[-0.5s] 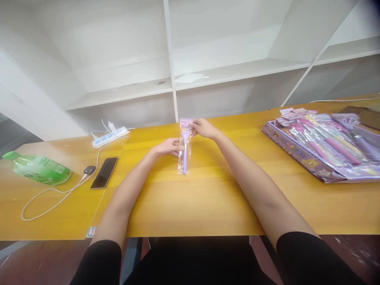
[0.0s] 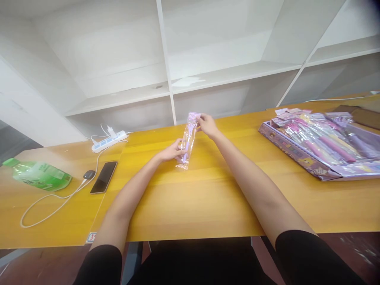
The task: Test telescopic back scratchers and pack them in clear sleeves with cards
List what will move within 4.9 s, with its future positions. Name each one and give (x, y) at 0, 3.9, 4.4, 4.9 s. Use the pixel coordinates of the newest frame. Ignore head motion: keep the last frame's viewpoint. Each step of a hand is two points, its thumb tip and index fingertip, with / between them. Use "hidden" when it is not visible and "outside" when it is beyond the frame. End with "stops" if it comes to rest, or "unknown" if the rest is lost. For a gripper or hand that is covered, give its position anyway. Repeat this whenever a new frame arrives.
black smartphone: (104, 177) (104, 177) (107, 181) (117, 177)
left hand: (190, 152)/(188, 144) (183, 190)/(187, 191) (115, 179)/(104, 177) (127, 176)/(118, 171)

